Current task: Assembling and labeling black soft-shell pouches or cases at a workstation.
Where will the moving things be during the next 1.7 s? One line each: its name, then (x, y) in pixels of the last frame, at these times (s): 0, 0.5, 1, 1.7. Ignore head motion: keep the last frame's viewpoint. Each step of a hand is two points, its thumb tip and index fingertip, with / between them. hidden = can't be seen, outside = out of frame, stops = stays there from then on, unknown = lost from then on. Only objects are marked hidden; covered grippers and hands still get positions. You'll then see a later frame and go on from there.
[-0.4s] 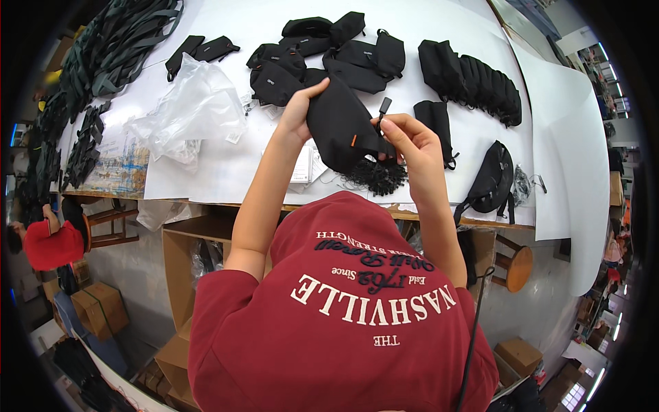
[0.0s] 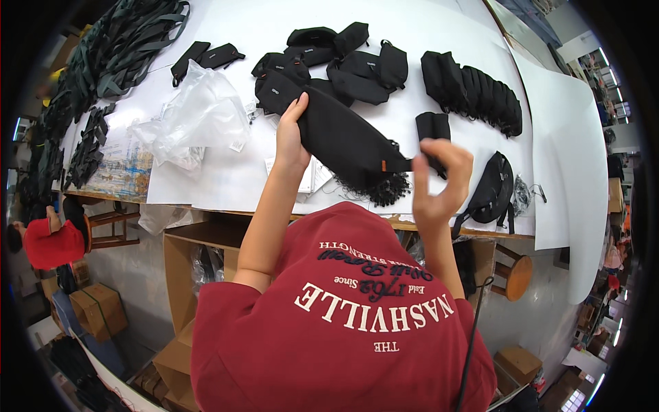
black soft-shell pouch with orange tab: (345, 141) (370, 163) (379, 177) (384, 197)
left hand: (304, 95)/(318, 95) (311, 135)/(327, 121) (336, 175)/(341, 161) (368, 190)/(371, 178)
right hand: (407, 159)/(417, 145) (400, 170)/(407, 145) (417, 189)/(419, 170) (397, 196)/(400, 180)

